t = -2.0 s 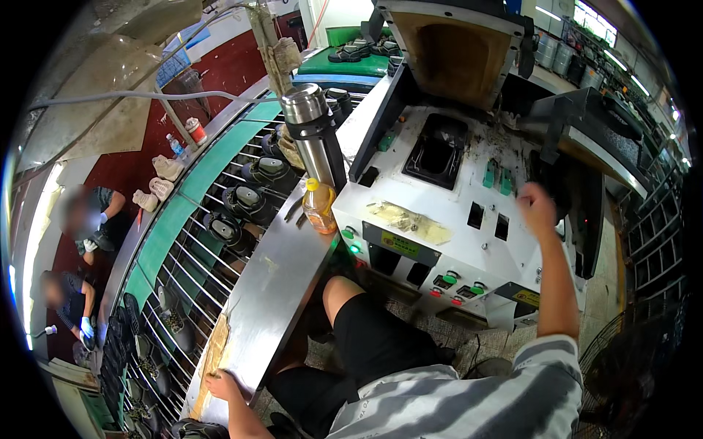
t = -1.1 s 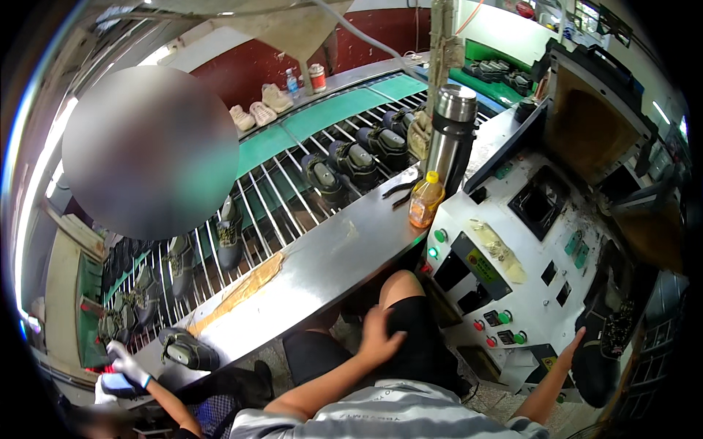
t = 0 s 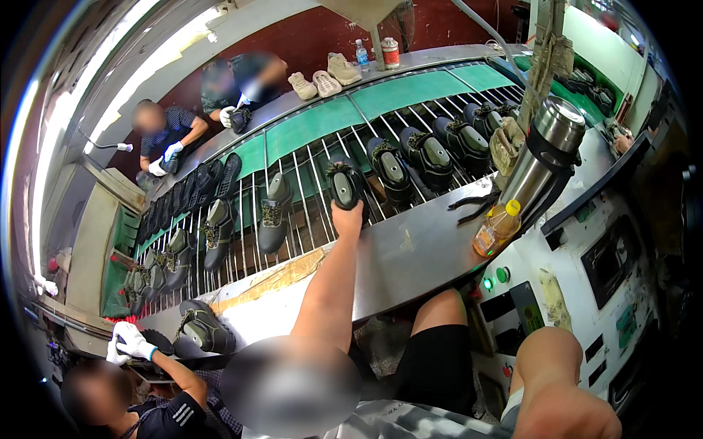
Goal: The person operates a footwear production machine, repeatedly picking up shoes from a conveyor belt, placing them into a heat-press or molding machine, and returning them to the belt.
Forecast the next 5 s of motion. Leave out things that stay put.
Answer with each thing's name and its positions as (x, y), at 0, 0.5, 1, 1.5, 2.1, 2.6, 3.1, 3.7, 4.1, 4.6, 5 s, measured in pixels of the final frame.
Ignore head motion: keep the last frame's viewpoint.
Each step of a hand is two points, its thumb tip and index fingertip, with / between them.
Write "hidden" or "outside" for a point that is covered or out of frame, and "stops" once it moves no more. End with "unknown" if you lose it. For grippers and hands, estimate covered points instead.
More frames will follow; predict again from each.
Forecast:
black safety shoe with green last: (345, 181) (367, 181) stops
black safety shoe with green last: hidden hidden (200, 221) (200, 221) (233, 191) (245, 185) (257, 321) (586, 421) hidden (637, 371) (638, 367)
left hand: (364, 197)/(339, 194) (371, 252)/(354, 236) (326, 283)/(326, 281) (314, 282)/(315, 280) (251, 206)/(254, 214) (250, 188)/(250, 194) (271, 351)/(293, 331) (447, 385)/(456, 377) (378, 325)/(381, 327) (385, 321)/(387, 323) (492, 397)/(491, 391)

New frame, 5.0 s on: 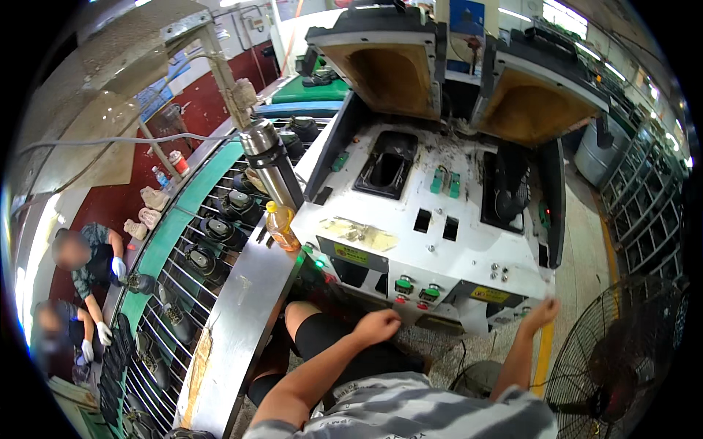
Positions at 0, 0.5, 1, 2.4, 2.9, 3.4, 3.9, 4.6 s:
black safety shoe with green last: (138, 283) (138, 283) (138, 283) (143, 285) (158, 322) (173, 334) (202, 372) (351, 337)
left hand: (397, 322)/(395, 320) (381, 299)/(386, 301) (174, 332)/(180, 312) (149, 296)/(154, 297) (165, 335)/(173, 339) (180, 343)/(177, 350) (213, 404)/(213, 396) (296, 321)/(302, 322)
right hand: (544, 294)/(541, 296) (458, 311)/(454, 319) (246, 291)/(252, 289) (239, 298)/(245, 293) (239, 294)/(246, 292) (359, 331)/(366, 331) (301, 336)/(305, 337) (368, 304)/(343, 320)

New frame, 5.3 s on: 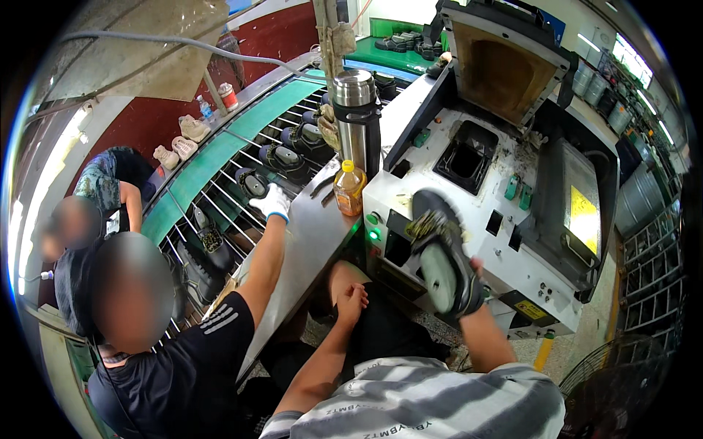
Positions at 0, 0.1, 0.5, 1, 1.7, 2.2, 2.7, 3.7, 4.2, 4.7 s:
black safety shoe with green last: hidden hidden hidden hidden (569, 229) (572, 208) (576, 245) (237, 215) (246, 200) (257, 192)
black safety shoe with green last: (445, 252) (462, 212) (480, 136) (473, 151) (463, 167) stops
black safety shoe with green last: (198, 272) (198, 272) (198, 272) (198, 272) (198, 272) (198, 272) (198, 272) (198, 272) (198, 272) (211, 262)
left hand: (358, 283)/(363, 287) (362, 284)/(365, 288) (368, 279)/(367, 281) (375, 274)/(374, 274) (372, 236)/(374, 231) (382, 272)/(382, 271) (387, 268)/(391, 268) (226, 219)/(223, 212) (245, 197)/(232, 197) (210, 247)/(187, 247)
right hand: (473, 256)/(440, 248) (490, 221)/(467, 209) (481, 120)/(509, 123) (469, 135)/(498, 134) (557, 241)/(571, 232) (568, 204)/(590, 209) (565, 264)/(576, 265) (332, 287)/(337, 288) stops

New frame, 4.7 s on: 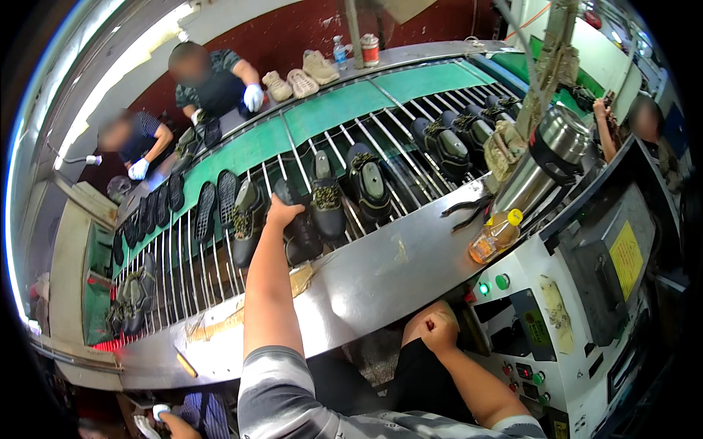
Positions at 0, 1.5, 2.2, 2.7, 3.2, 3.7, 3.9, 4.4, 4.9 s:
black safety shoe with green last: (297, 223) (616, 418) (637, 368) hidden hidden hidden hidden hidden hidden
left hand: (302, 206)/(274, 193) (480, 376)/(482, 369) (483, 358)/(482, 353) (501, 393)/(502, 388) (492, 382)/(490, 380) (492, 340)/(491, 344) (494, 346)/(493, 349) stops
right hand: (425, 321)/(429, 325) (599, 429)/(622, 411) (638, 351)/(649, 348) (574, 437)/(578, 438) (530, 429)/(528, 431) (573, 377)/(581, 372) stops

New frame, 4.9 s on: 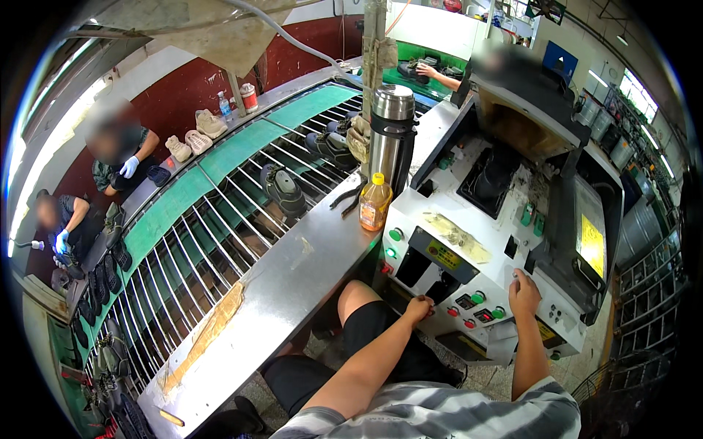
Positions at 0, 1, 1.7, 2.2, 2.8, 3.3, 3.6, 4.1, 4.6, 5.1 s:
black safety shoe with green last: (497, 173) (497, 173) (497, 173) (491, 173) (514, 172) (413, 218) (261, 249) (241, 215) stops
left hand: (431, 299)/(432, 302) (431, 299)/(432, 301) (434, 298)/(434, 299) (432, 299)/(434, 301) (435, 288)/(436, 291) (359, 262)/(368, 242) (247, 290)/(254, 269) (257, 228)/(235, 227) (270, 247)/(249, 241) (315, 283)/(297, 270)
right hand: (516, 283)/(517, 272) (517, 283)/(518, 271) (518, 283)/(519, 271) (494, 169)/(513, 152) (505, 178)/(538, 188) (425, 245)/(427, 226) (353, 283)/(355, 269) (360, 294)/(358, 286) (508, 293)/(509, 288) (571, 228)/(590, 225)

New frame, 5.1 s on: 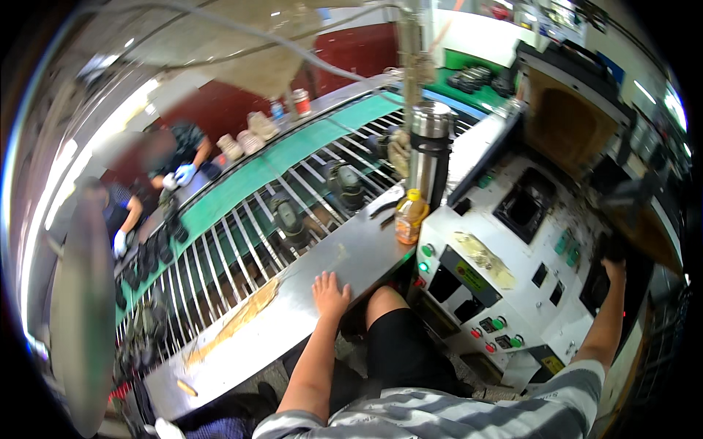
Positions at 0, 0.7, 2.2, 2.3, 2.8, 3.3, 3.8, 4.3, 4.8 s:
black safety shoe with green last: (607, 263) (598, 311) (245, 259) (244, 258) (249, 255) (258, 244) (257, 247) (257, 242) (267, 257)
left hand: (347, 287)/(331, 273) (400, 306)/(398, 297) (259, 273)/(235, 269) (258, 273)/(234, 269) (262, 269)/(239, 267) (269, 260)/(246, 257) (266, 263)/(246, 259) (271, 257)/(244, 254) (200, 228)/(183, 216)
right hand: (606, 259)/(626, 257) (586, 320)/(591, 314) (463, 247)/(465, 246) (463, 247)/(464, 246) (462, 247)/(463, 246) (464, 248)/(464, 248) (468, 248)/(468, 249) (473, 246)/(475, 246) (480, 256)/(492, 243)

